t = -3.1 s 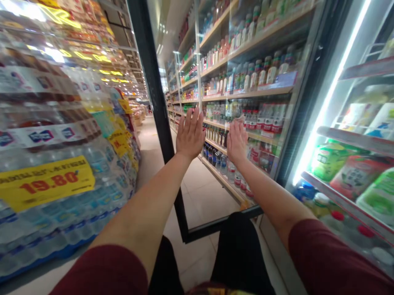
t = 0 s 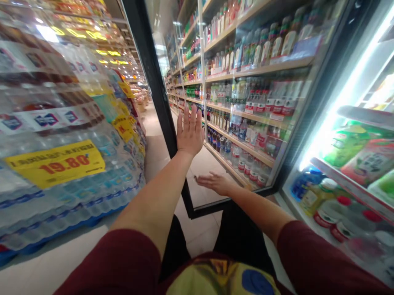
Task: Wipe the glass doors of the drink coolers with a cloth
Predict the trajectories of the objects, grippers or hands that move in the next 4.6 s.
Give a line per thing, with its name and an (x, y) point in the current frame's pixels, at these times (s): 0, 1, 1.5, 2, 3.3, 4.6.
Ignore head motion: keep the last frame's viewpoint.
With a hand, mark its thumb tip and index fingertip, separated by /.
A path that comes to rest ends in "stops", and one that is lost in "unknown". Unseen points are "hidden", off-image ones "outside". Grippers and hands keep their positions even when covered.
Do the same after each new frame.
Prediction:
small beige cloth: (201, 178) (245, 126) (219, 113) (251, 81) (267, 72) (228, 73)
right hand: (211, 183)/(198, 184) (233, 141)/(234, 129) (222, 129)/(214, 117) (230, 102)/(229, 82) (249, 90)/(252, 73) (227, 93)/(222, 75)

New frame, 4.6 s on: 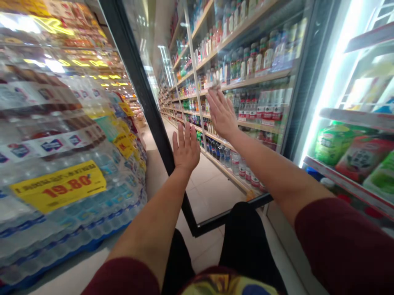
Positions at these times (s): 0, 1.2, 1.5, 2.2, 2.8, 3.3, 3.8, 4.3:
small beige cloth: (215, 90) (233, 103) (222, 110) (215, 103) (243, 111) (246, 110) (222, 81) (244, 65)
right hand: (216, 107)/(210, 92) (225, 120)/(224, 107) (219, 121)/(215, 109) (215, 117)/(210, 105) (233, 126)/(234, 112) (234, 125)/(236, 112) (219, 101)/(215, 86) (232, 83)/(233, 68)

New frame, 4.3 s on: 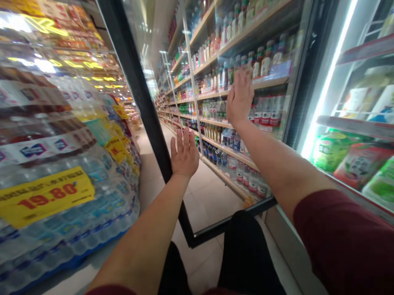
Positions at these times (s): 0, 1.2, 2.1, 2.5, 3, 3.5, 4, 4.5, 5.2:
small beige cloth: (245, 72) (257, 120) (234, 135) (237, 140) (225, 145) (247, 129) (210, 98) (225, 88) (266, 114)
right hand: (233, 89)/(234, 74) (242, 131)/(245, 119) (227, 151)/(224, 139) (228, 155)/(227, 143) (222, 160)/(216, 150) (236, 142)/(238, 129) (212, 119)/(204, 103) (222, 107)/(218, 92) (257, 114)/(262, 107)

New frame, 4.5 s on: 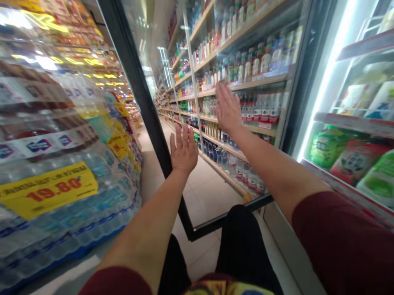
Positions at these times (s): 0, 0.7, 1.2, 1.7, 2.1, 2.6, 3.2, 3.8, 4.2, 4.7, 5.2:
small beige cloth: (223, 85) (263, 111) (232, 123) (210, 127) (208, 127) (197, 107) (191, 101) (211, 141) (209, 139) (206, 131) (189, 118)
left hand: (194, 145)/(192, 127) (195, 145)/(192, 127) (195, 145)/(191, 128) (210, 144)/(217, 131) (203, 143)/(213, 129) (193, 126)/(202, 109) (192, 127)/(196, 107) (202, 152)/(217, 142) (198, 149)/(215, 137) (201, 149)/(213, 134) (193, 143)/(198, 123)
right hand: (220, 104)/(216, 89) (255, 111)/(260, 104) (223, 134)/(226, 121) (237, 121)/(242, 108) (232, 121)/(242, 110) (230, 122)/(239, 112) (229, 132)/(235, 119) stops

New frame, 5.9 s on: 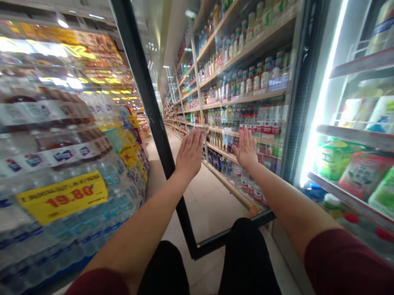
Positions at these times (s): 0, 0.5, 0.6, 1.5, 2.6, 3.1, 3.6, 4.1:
small beige cloth: (201, 132) (205, 130) (213, 138) (205, 117) (212, 139) (220, 155) (221, 166) (203, 139)
left hand: (200, 153)/(206, 136) (202, 147)/(210, 128) (205, 150)/(217, 134) (202, 138)/(210, 118) (207, 155)/(216, 138) (211, 164)/(223, 151) (214, 179)/(227, 167) (213, 157)/(206, 139)
right hand: (233, 144)/(239, 129) (233, 144)/(239, 129) (233, 145)/(239, 130) (244, 126)/(250, 111) (245, 126)/(251, 112) (244, 126)/(251, 112) (245, 125)/(251, 112) (236, 136)/(240, 120)

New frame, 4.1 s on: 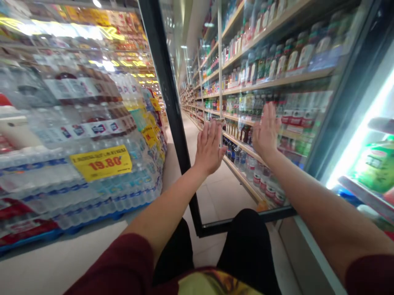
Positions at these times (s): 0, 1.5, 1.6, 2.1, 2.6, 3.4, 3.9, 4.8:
small beige cloth: (218, 124) (249, 82) (225, 86) (233, 80) (286, 89) (276, 80) (242, 95) (287, 93)
left hand: (226, 145)/(221, 124) (215, 136)/(207, 116) stops
right hand: (255, 124)/(263, 105) (238, 104)/(243, 85) (224, 110)/(222, 91) (230, 104)/(232, 82) (266, 103)/(280, 85) (255, 97)/(265, 80) (241, 115)/(236, 101) (263, 110)/(266, 93)

